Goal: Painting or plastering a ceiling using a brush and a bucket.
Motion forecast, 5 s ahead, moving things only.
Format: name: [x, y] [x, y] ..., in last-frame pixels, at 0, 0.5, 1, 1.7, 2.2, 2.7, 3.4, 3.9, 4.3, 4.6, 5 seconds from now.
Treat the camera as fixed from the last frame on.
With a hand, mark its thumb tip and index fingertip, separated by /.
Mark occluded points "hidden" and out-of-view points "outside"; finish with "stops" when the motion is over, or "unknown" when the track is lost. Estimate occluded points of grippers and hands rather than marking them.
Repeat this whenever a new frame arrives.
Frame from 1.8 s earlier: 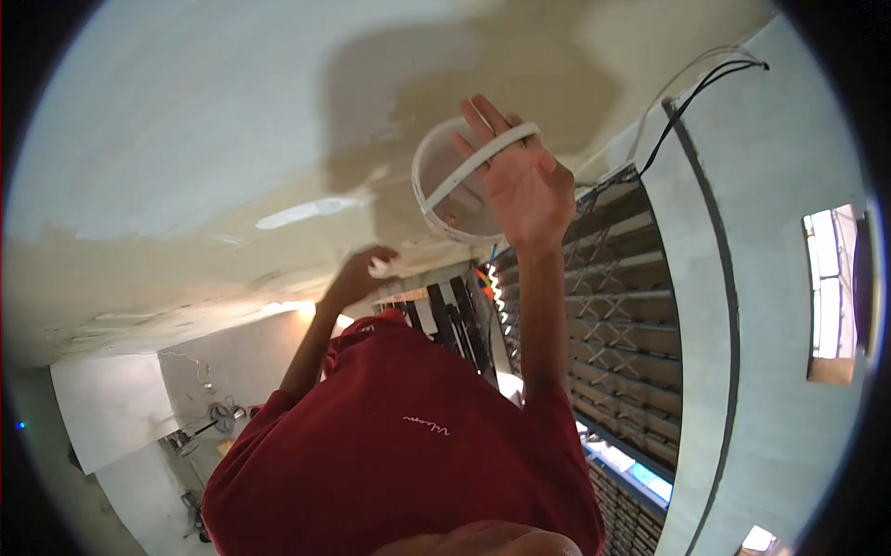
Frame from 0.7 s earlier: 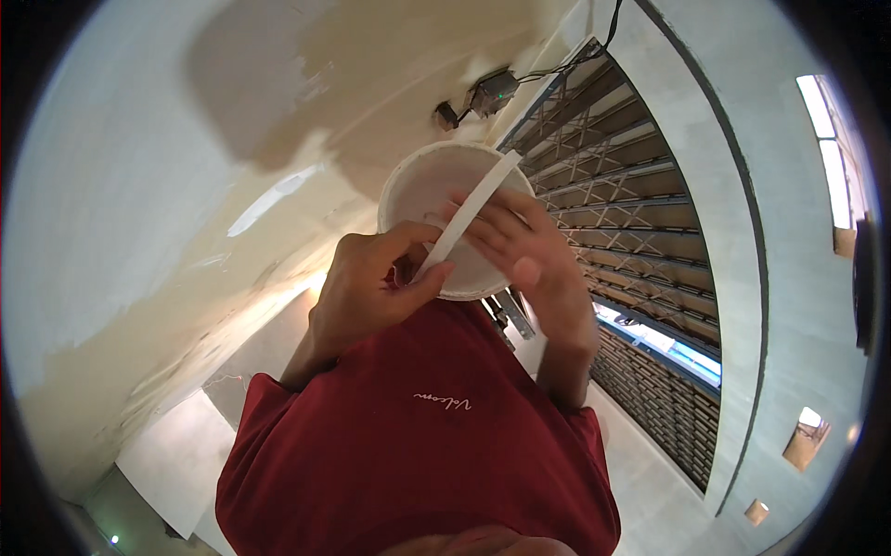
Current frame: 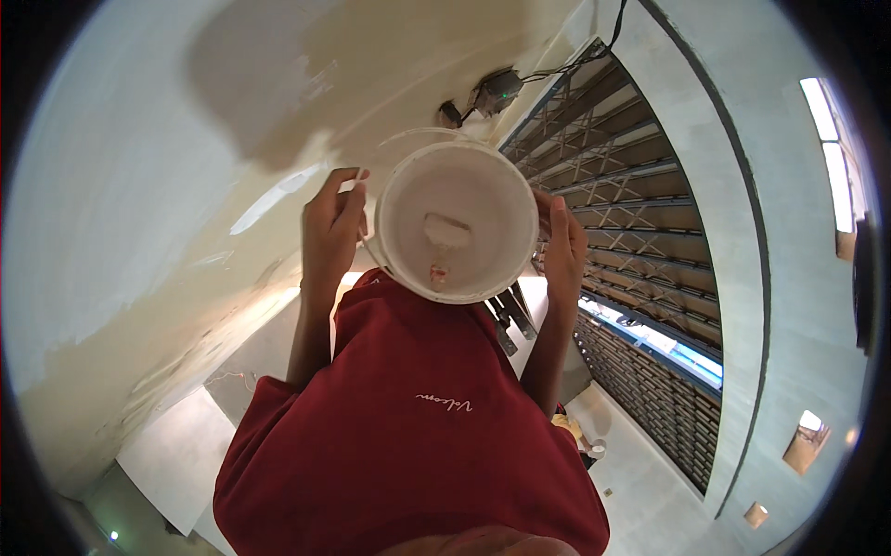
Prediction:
white plastic paint bucket: [455, 221] [465, 220] [466, 209] [464, 205] [462, 210] [461, 214] [462, 212] [467, 213] [468, 202] stops
white paint brush: [444, 246] [432, 227] [448, 213] [451, 224] [481, 204] [506, 217] [504, 215] stops
left hand: [361, 180]/[368, 176] [384, 196]/[392, 182] [394, 187]/[403, 177] [398, 199]/[401, 179] [397, 212]/[411, 177] [393, 208]/[407, 176] [395, 213]/[412, 177] [399, 205]/[412, 185] [405, 201]/[414, 171] [403, 205]/[414, 173] [399, 205]/[409, 174]
right hand: [562, 196]/[534, 188] [429, 241]/[444, 229] [451, 217]/[458, 204] [462, 205]/[460, 198] [534, 213]/[537, 203] [544, 243]/[557, 236] [543, 248]/[554, 245] [538, 259]/[545, 257] [546, 247]/[554, 246] stops

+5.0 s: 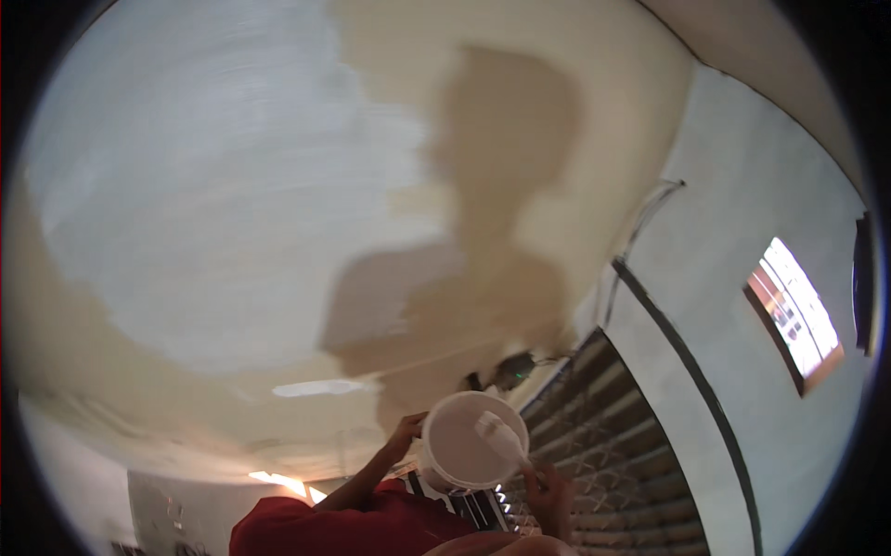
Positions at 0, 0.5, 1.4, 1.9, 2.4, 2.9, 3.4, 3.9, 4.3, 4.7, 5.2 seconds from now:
left hand: [427, 430]/[440, 412] [422, 429]/[439, 411] [424, 419]/[439, 412] [423, 426]/[436, 411] [427, 432]/[441, 412] [420, 427]/[434, 408] [435, 418]/[448, 410] [444, 413]/[447, 407] [439, 410]/[446, 406] [436, 411]/[443, 407] [437, 417]/[445, 413]

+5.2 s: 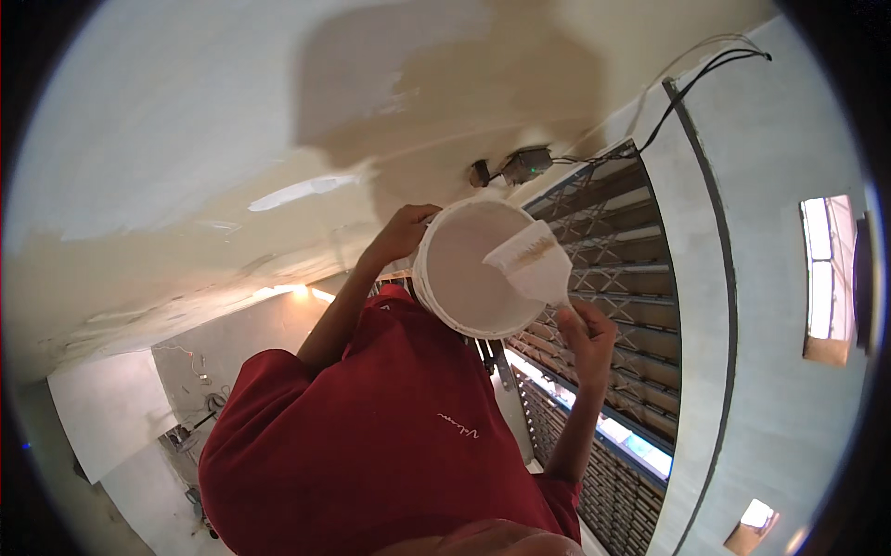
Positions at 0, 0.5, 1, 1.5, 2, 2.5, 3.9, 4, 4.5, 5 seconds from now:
white paint brush: [540, 274] [472, 80] [594, 67] [516, 40] [434, 35] [628, 73] [496, 79] [479, 80] [469, 79] [548, 81]
left hand: [440, 222]/[451, 215] [440, 224]/[452, 218] [442, 225]/[453, 222] [443, 226]/[454, 225] [441, 221]/[450, 223] [441, 228]/[451, 217] [443, 241]/[455, 231] stops
right hand: [560, 308]/[562, 302] [500, 104]/[502, 100] [608, 88]/[613, 88] [530, 66]/[533, 69] [464, 62]/[470, 57] [629, 93]/[631, 99] [517, 100]/[520, 103] [499, 101]/[503, 103] [498, 101]/[498, 97] [555, 103]/[556, 106]

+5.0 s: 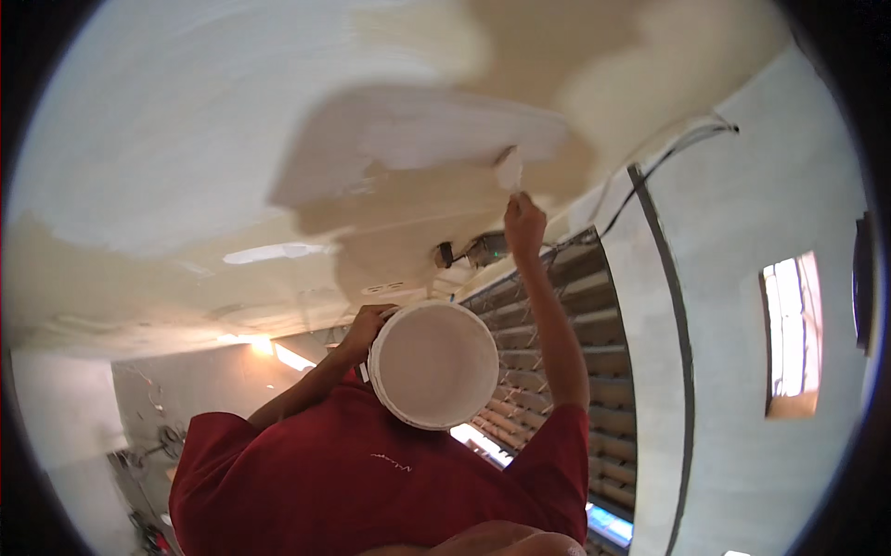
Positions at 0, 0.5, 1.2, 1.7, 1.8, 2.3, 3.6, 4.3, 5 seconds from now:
white paint brush: [511, 172] [356, 185] [534, 175] [353, 152] [330, 155] [574, 147] [610, 153] [323, 100] [585, 120]
right hand: [515, 194]/[516, 197] [385, 201]/[389, 195] [535, 193]/[535, 194] [383, 169]/[385, 161] [367, 173]/[371, 164] [573, 170]/[573, 172] [607, 169]/[606, 175] [359, 130]/[367, 134] [583, 143]/[584, 147]

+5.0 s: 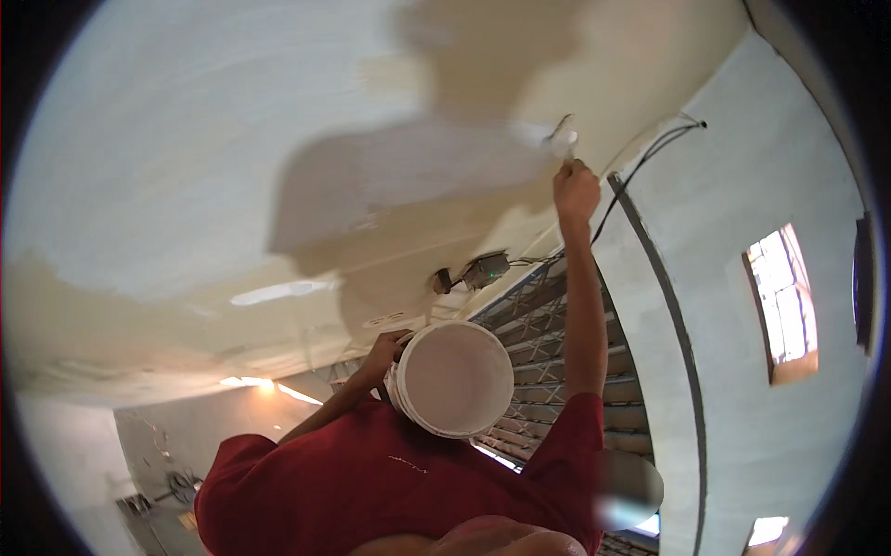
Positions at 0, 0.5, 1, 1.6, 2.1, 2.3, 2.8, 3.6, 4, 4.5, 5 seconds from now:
white plastic paint bucket: [451, 378] [450, 380] [449, 383] [454, 383] [447, 385] [443, 386] [436, 381] [482, 382] [485, 386] stops
white paint brush: [565, 140] [340, 150] [552, 160] [423, 185] [400, 210] [466, 204] [544, 188] [429, 188] [387, 218] [443, 227] [431, 220]
left hand: [413, 347]/[423, 336] [409, 353]/[422, 343] [408, 352]/[421, 341] [410, 351]/[427, 336] [411, 352]/[418, 343] [409, 346]/[416, 343] [407, 342]/[416, 337] [440, 348]/[456, 333] [437, 356]/[453, 336] [436, 358]/[452, 336] [425, 365]/[448, 343]
right hand: [566, 162]/[567, 165] [372, 180]/[377, 179] [561, 179]/[563, 179] [439, 210]/[441, 207] [425, 228]/[427, 223] [485, 227]/[485, 225] [554, 213]/[539, 214] [459, 209]/[461, 227] [410, 237]/[419, 236] [460, 245]/[461, 242] [450, 237]/[453, 235]

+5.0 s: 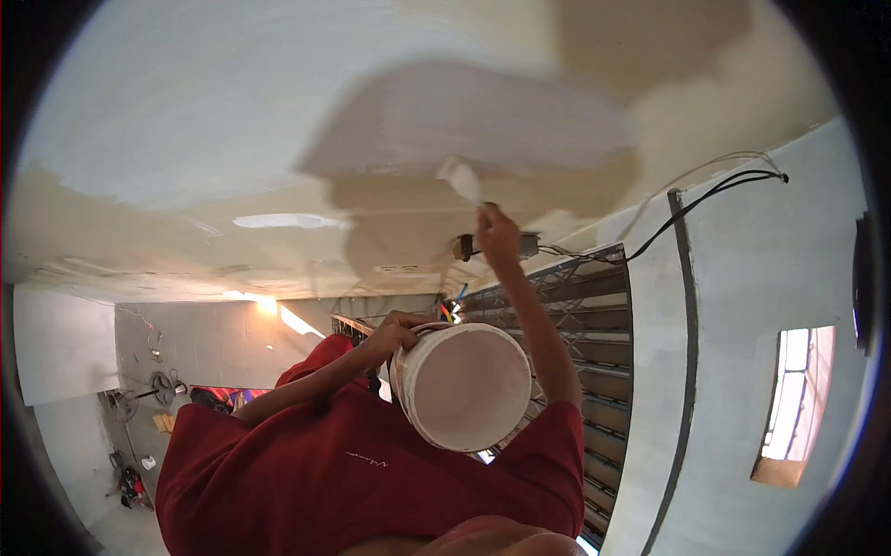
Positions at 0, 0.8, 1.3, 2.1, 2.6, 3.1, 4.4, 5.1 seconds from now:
white paint brush: [464, 182] [497, 186] [515, 182] [444, 190] [386, 183] [550, 195] [465, 148] [594, 149]
right hand: [479, 206]/[483, 205] [499, 212]/[503, 209] [531, 208]/[532, 206] [454, 218]/[457, 211] [406, 210]/[407, 201] [558, 218]/[561, 218] [486, 183]/[490, 182] [591, 177]/[590, 180]

